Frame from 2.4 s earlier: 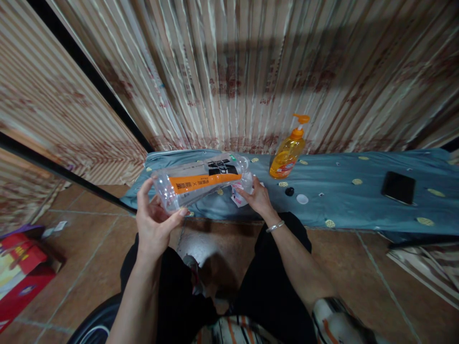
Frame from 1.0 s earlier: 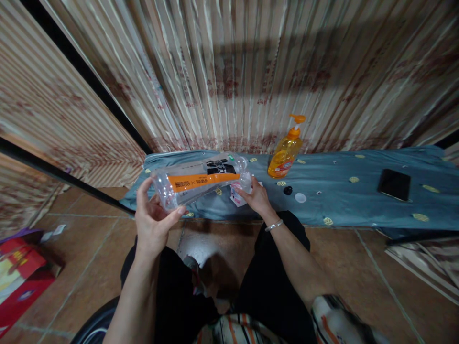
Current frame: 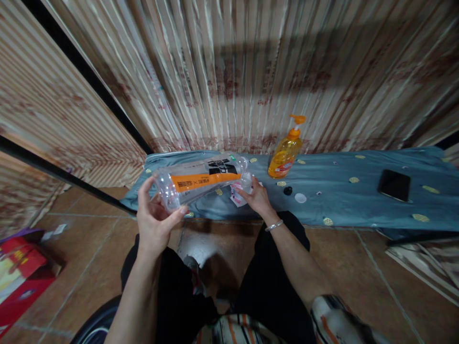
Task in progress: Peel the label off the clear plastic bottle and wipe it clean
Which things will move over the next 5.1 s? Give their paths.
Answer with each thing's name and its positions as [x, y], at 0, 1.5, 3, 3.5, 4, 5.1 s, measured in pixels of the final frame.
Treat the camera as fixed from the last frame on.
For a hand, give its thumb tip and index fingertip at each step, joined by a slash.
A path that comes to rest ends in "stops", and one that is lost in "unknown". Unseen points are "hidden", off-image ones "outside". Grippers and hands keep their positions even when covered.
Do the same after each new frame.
left hand: [190, 206]/[160, 178] [190, 208]/[161, 182] [184, 203]/[158, 178] [183, 201]/[158, 174] [182, 197]/[157, 169] [184, 197]/[157, 166]

